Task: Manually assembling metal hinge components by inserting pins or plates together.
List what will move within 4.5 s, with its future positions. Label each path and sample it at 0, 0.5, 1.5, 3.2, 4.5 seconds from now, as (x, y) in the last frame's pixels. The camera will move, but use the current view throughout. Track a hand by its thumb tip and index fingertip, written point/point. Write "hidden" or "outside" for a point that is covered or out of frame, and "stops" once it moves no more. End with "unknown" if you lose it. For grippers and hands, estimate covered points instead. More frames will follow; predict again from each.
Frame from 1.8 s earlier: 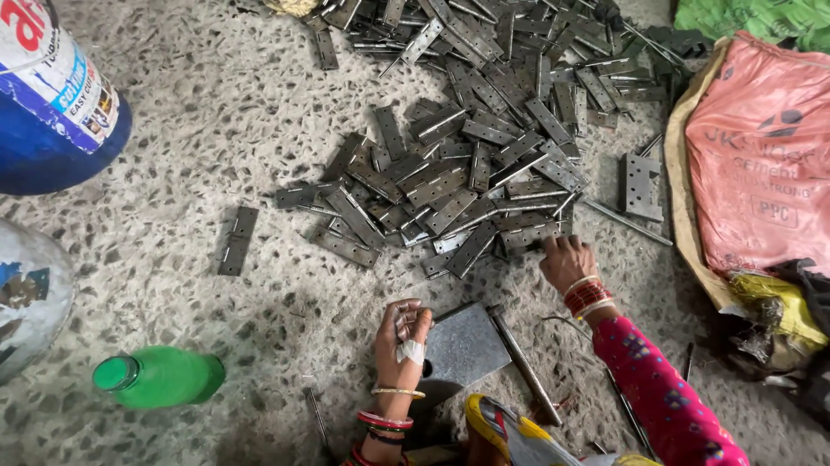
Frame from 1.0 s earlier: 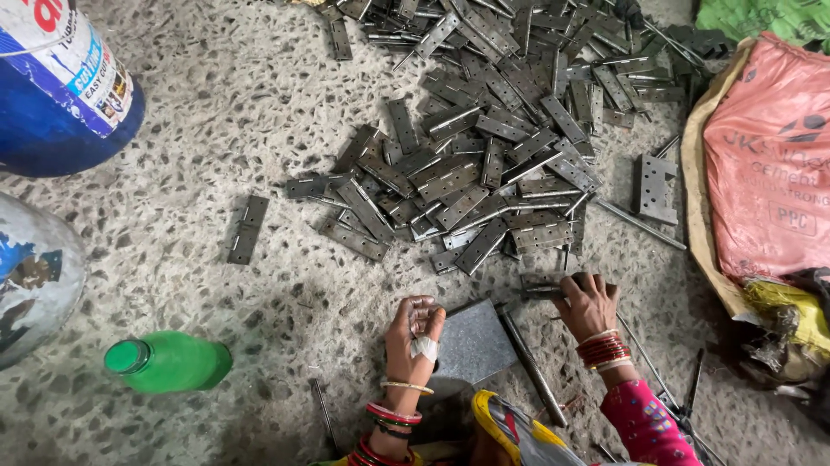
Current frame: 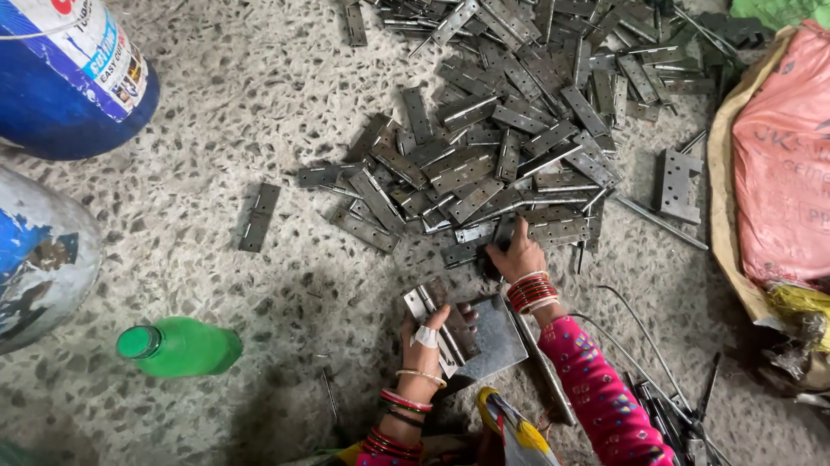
stack of metal hinges: (442, 324) (438, 327) (431, 314) (400, 329) (422, 335)
dark metal hinge: (502, 239) (476, 291) hidden hidden hidden
left hand: (445, 309)/(448, 300) (447, 305)/(437, 304) (441, 306)/(434, 297) (405, 310)/(390, 308) (425, 316)/(414, 310)
right hand: (490, 248)/(523, 217) (503, 279)/(496, 250) (491, 271)/(502, 262) (468, 279)/(467, 275) (535, 359)/(535, 325)

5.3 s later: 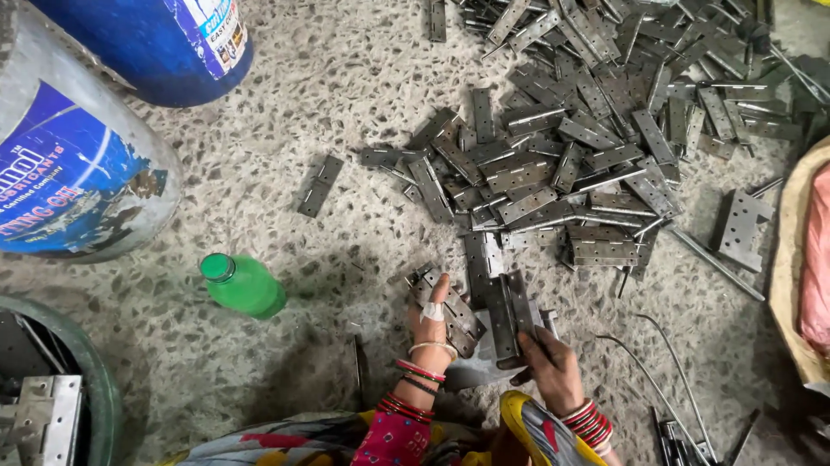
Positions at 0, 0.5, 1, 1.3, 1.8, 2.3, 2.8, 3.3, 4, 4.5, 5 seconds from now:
stack of metal hinges: (447, 311) (451, 310) (443, 307) (448, 309) (451, 302) (438, 297) (433, 293) (489, 303) (512, 324) (522, 332) (522, 325)
steel hammering rod: (550, 326) (550, 326) (550, 326) (550, 326) (550, 326) (558, 347) (564, 360) (568, 370) (637, 368) (582, 368) (534, 378)
left hand: (442, 280)/(429, 286) (461, 297)/(448, 291) (454, 293)/(440, 285) (444, 278)/(435, 276) (440, 286)/(439, 287) (430, 276)/(434, 274) (415, 271)/(431, 267) (511, 311)/(495, 290) (524, 329)/(511, 306) (528, 344)/(517, 311) (527, 342)/(518, 311)
right hand: (524, 342)/(515, 334) (489, 280)/(503, 272) (482, 280)/(499, 275) (490, 293)/(486, 279) (443, 219)/(455, 207) (428, 199)/(444, 190) (465, 270)/(464, 258) (563, 369)/(572, 350) (616, 391)/(608, 384) (583, 387)/(588, 367) (545, 393)/(547, 367)

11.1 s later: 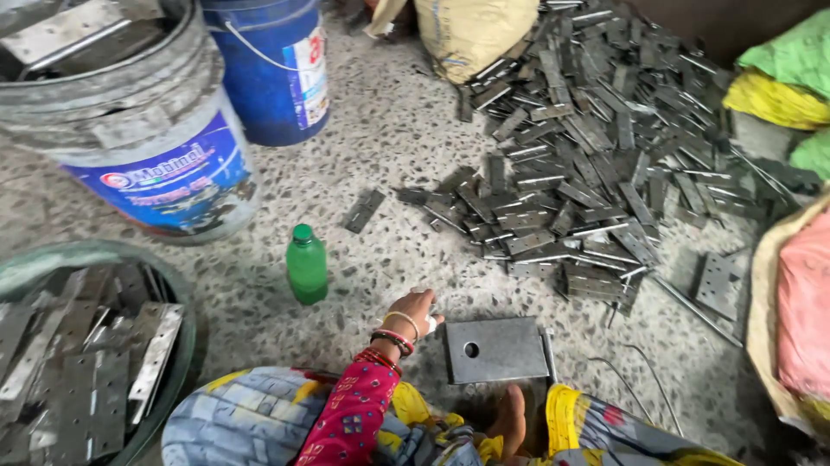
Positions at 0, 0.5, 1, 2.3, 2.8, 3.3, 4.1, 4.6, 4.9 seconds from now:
stack of metal hinges: hidden hidden hidden (472, 298) (461, 300) (452, 301) (452, 298) (455, 303) (467, 295)
dark metal hinge: hidden hidden hidden hidden (578, 264) (578, 272) (543, 279) (518, 296) (480, 286)
left hand: (442, 319)/(431, 302) (467, 298)/(459, 283) (466, 293)/(459, 276) (479, 283)/(466, 286) unknown

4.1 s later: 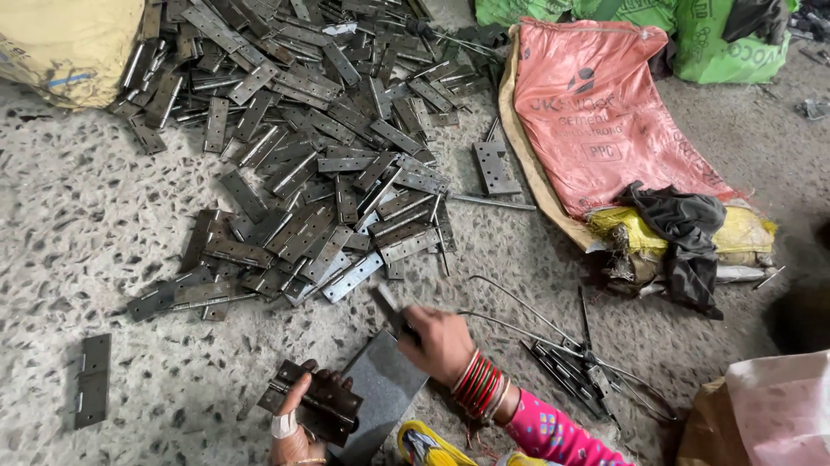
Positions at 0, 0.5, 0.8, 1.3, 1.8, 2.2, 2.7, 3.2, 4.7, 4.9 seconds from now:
stack of metal hinges: (313, 403) (320, 405) (326, 395) (320, 386) (320, 391) (311, 403) (310, 407) (312, 395) (316, 391) (321, 390)
dark metal hinge: (393, 315) (380, 348) (334, 380) hidden hidden hidden hidden hidden hidden hidden
left hand: (307, 377)/(313, 365) (309, 384)/(320, 375) (317, 383)/(329, 371) (318, 389)/(330, 361) (317, 388)/(314, 366) (315, 399)/(312, 375) (304, 386)/(315, 380) (308, 377)/(313, 368) (304, 375)/(311, 365) (312, 373)/(313, 368)
right hand: (408, 334)/(408, 320) (394, 358)/(394, 350) (362, 349)/(360, 339) (416, 255)/(412, 234) (360, 314)/(369, 317) (363, 292)/(382, 285) (383, 278)/(407, 248) (404, 290)/(407, 288) (325, 362)/(327, 345) (334, 265)/(315, 232)

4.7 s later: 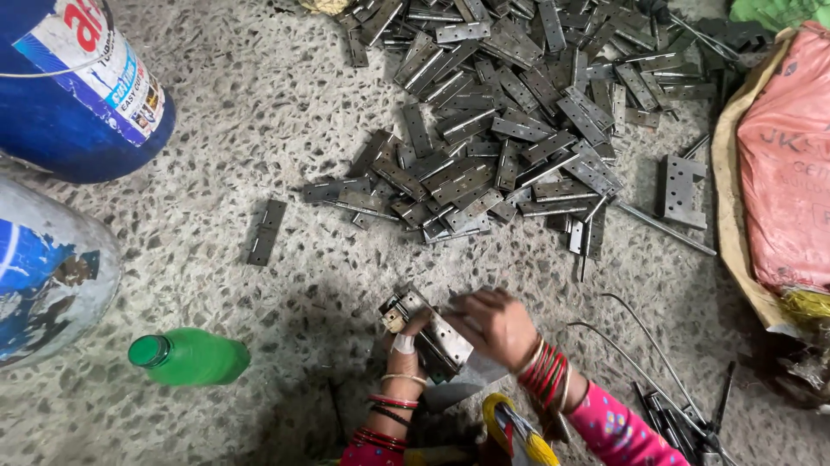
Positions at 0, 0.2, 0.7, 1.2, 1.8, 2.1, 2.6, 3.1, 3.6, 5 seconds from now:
stack of metal hinges: (427, 333) (429, 334) (424, 332) (430, 330) (432, 334) (430, 334) (435, 334) (433, 339) (434, 340) (454, 331)
steel hammering rod: (546, 383) (546, 383) (546, 383) (546, 383) (546, 383) (546, 383) (546, 383) (546, 383) hidden (531, 351)
left hand: (423, 314)/(428, 309) (428, 315)/(427, 311) (429, 317)/(431, 313) (422, 312)/(417, 302) (429, 319)/(429, 313) (430, 315)/(426, 307) (426, 315)/(430, 310) (428, 321)/(438, 316) (421, 311)/(433, 305) (467, 323)/(456, 313)
right hand: (448, 311)/(454, 296) (474, 227)/(470, 190) (481, 229)/(460, 180) (484, 271)/(485, 261) (473, 233)/(496, 238) (477, 237)/(487, 235) (485, 267)/(488, 266) (491, 245)/(503, 242) (498, 352)/(501, 323) (526, 358)/(538, 348)

